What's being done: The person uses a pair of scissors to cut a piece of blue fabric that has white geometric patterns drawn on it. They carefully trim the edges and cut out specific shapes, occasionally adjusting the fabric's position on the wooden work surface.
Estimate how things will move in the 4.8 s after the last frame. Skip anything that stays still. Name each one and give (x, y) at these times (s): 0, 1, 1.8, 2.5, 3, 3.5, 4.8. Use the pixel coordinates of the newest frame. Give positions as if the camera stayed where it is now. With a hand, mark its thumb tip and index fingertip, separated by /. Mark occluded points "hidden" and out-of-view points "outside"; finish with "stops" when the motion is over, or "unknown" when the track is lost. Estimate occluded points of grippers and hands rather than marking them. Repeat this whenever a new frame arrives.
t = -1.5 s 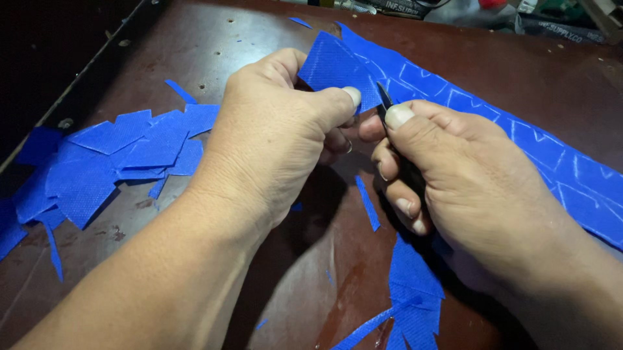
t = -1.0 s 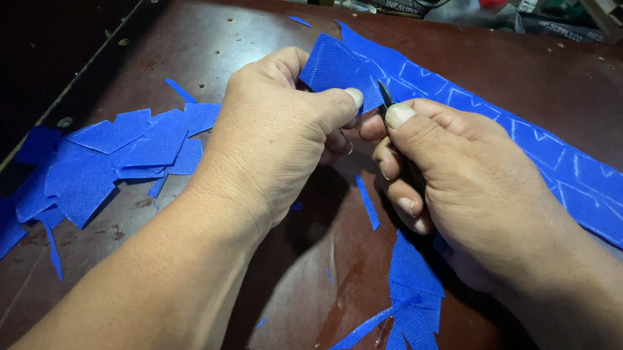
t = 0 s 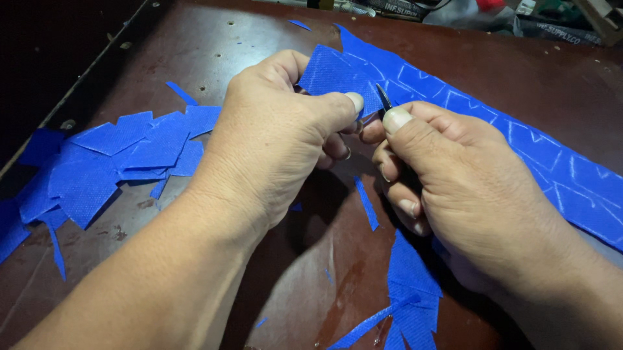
black thread snips: (398, 143) (397, 144) (399, 144) (398, 144) (400, 144) (401, 143) (425, 162)
small blue fabric piece: (342, 80) (341, 80) (345, 82) (345, 85) (349, 87) (352, 89) (350, 82)
left hand: (356, 103)/(341, 94) (358, 105)/(341, 97) (363, 110)/(348, 100) (369, 113)/(348, 101) (372, 117)/(354, 102) (376, 120)/(358, 104) (355, 99)/(348, 94)
right hand: (389, 116)/(363, 136) (385, 115)/(363, 137) (385, 116)/(370, 142) (385, 116)/(392, 171) (386, 113)/(394, 159) (386, 111)/(395, 161) (426, 104)/(372, 115)

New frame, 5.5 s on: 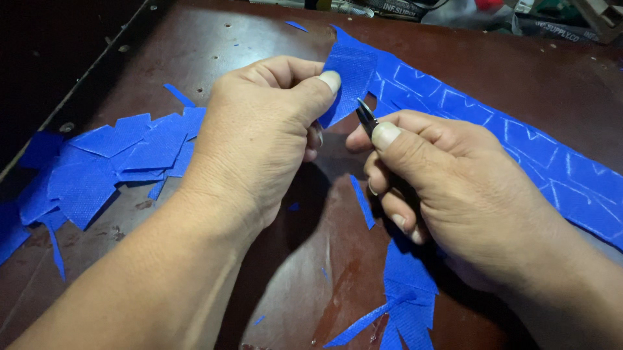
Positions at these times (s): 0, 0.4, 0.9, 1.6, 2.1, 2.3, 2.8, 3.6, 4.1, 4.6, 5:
small blue fabric piece: (348, 82) (351, 86) (351, 87) (353, 87) (346, 84) (338, 77) (347, 89) (340, 86) (344, 94) (353, 101) (355, 100)
left hand: (337, 76)/(337, 85) (340, 78)/(343, 83) (341, 78)/(341, 82) (341, 79)/(341, 84) (333, 81)/(340, 79) (323, 79)/(335, 78) (334, 79)/(318, 84) (323, 73)/(310, 76) (331, 79)/(316, 86) (340, 84)/(323, 90) (339, 84)/(323, 86)
right hand: (374, 120)/(345, 146) (371, 124)/(347, 150) (373, 126)/(349, 150) (369, 129)/(345, 151) (374, 123)/(350, 152) (378, 123)/(348, 153) (367, 124)/(341, 159) (366, 130)/(340, 165) (369, 131)/(341, 164) (365, 131)/(344, 164) (362, 134)/(341, 168)

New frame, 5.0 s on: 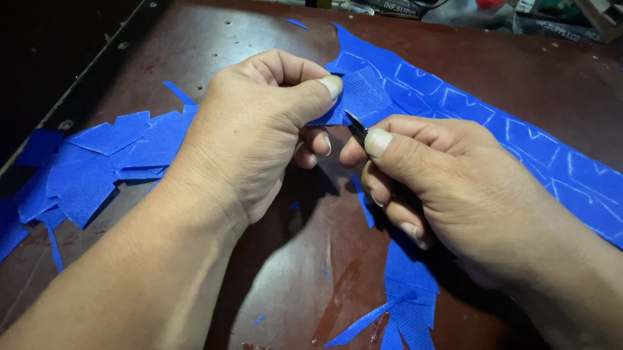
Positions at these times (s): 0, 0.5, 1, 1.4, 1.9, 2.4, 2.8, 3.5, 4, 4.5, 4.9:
black thread snips: (379, 163) (392, 168) (413, 154) (408, 162) (406, 162) (393, 160) (381, 151) (374, 144) (414, 161) (442, 137) (437, 142)
small blue fabric piece: (356, 97) (347, 80) (341, 79) (345, 83) (348, 85) (346, 93) (343, 92) (343, 93) (340, 88) (382, 131) (344, 90)
left hand: (340, 81)/(324, 84) (331, 76)/(320, 61) (350, 97)/(336, 84) (346, 92)/(330, 85) (358, 104)/(344, 95) (365, 97)/(357, 110) (358, 99)/(353, 110) (359, 98)/(354, 107) (348, 94)/(339, 100) (386, 129)/(376, 146) (343, 82)/(333, 97)
right hand: (364, 131)/(342, 166) (379, 123)/(350, 158) (386, 115)/(369, 132) (400, 119)/(368, 135) (399, 109)/(376, 164) (383, 122)/(369, 141) (374, 129)/(359, 142) (368, 133)/(350, 148) (410, 108)/(379, 122) (394, 129)/(411, 107) (395, 130)/(400, 107)

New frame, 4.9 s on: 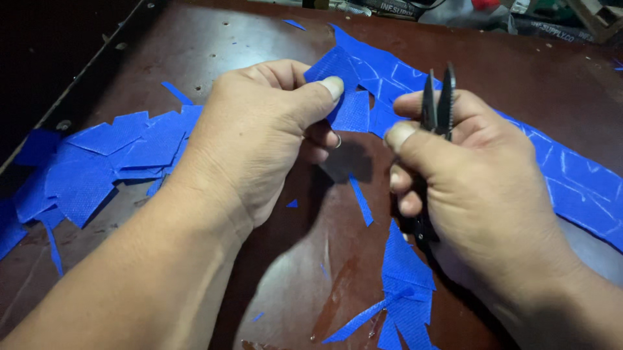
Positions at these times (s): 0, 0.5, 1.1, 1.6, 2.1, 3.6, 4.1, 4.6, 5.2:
black thread snips: (433, 141) (411, 162) (407, 164) (405, 160) (403, 159) (420, 163) (403, 168) (400, 163) (401, 161)
small blue fabric piece: (341, 89) (351, 98) (356, 104) (364, 112) (365, 113) (349, 107) (354, 105) (361, 118) (364, 118)
left hand: (340, 82)/(330, 97) (350, 81)/(337, 99) (352, 90)/(339, 100) (357, 89)/(336, 108) (359, 84)/(340, 111) (348, 93)/(344, 100) (353, 89)/(339, 94) (362, 97)/(345, 106) (360, 93)/(345, 104)
right hand: (391, 129)/(396, 107) (410, 103)/(374, 122) (401, 115)/(375, 163) (398, 108)/(382, 167) (392, 107)/(386, 163) (429, 103)/(378, 118) (399, 115)/(378, 159) (395, 112)/(382, 169) (392, 112)/(383, 170)

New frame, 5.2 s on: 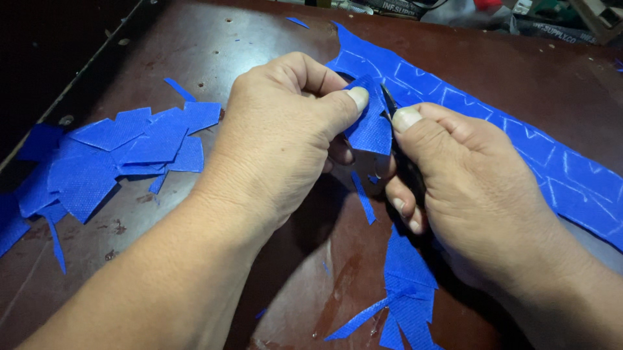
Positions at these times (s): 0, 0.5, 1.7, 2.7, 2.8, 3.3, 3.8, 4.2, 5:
small blue fabric piece: (368, 115) (369, 116) (371, 118) (377, 124) (377, 125) (377, 125) (379, 127) (379, 122) (380, 132)
left hand: (364, 90)/(349, 101) (367, 91)/(349, 104) (369, 93)/(352, 104) (379, 103)/(360, 107) (377, 104)/(360, 106) (379, 104)/(360, 108) (381, 106)/(365, 111) (377, 103)/(360, 106) (386, 112)/(369, 120)
right hand: (396, 110)/(386, 167) (394, 109)/(401, 164) (392, 113)/(390, 162) (397, 113)/(394, 161) (396, 112)/(393, 159) (395, 114)/(388, 156) (399, 110)/(399, 161) (399, 110)/(407, 169) (397, 113)/(395, 160)

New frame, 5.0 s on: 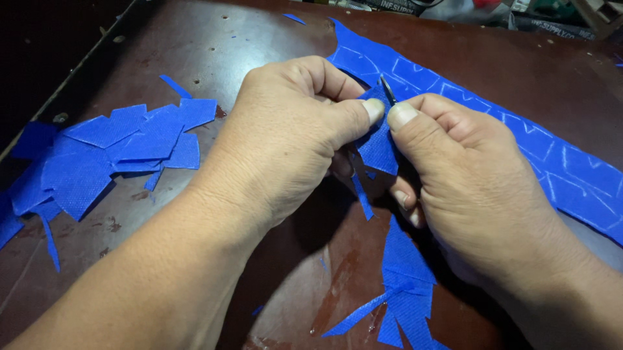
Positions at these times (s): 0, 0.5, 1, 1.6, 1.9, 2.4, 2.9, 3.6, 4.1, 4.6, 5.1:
black thread snips: (404, 151) (417, 152) (412, 153) (424, 151) (425, 141) (426, 153) (417, 157) (403, 165) (402, 164) (403, 158) (403, 157)
small blue fabric piece: (377, 126) (352, 91) (359, 111) (359, 120) (371, 131) (354, 77) (348, 76) (331, 79) (333, 75) (345, 88) (346, 89)
left hand: (382, 105)/(365, 114) (353, 114)/(364, 90) (365, 92)/(354, 87) (343, 123)/(385, 86) (372, 124)/(379, 85) (355, 83)/(343, 91) (350, 80)/(340, 77) (346, 69)/(326, 92) (345, 63)/(335, 79) (364, 89)/(348, 90) (364, 91)/(348, 93)
right hand: (394, 107)/(392, 155) (417, 98)/(381, 120) (407, 103)/(382, 122) (422, 91)/(387, 103) (387, 141)/(393, 109) (420, 95)/(390, 100) (418, 104)/(377, 107) (397, 110)/(357, 129) (394, 108)/(355, 132) (396, 103)/(368, 138) (392, 108)/(379, 152)

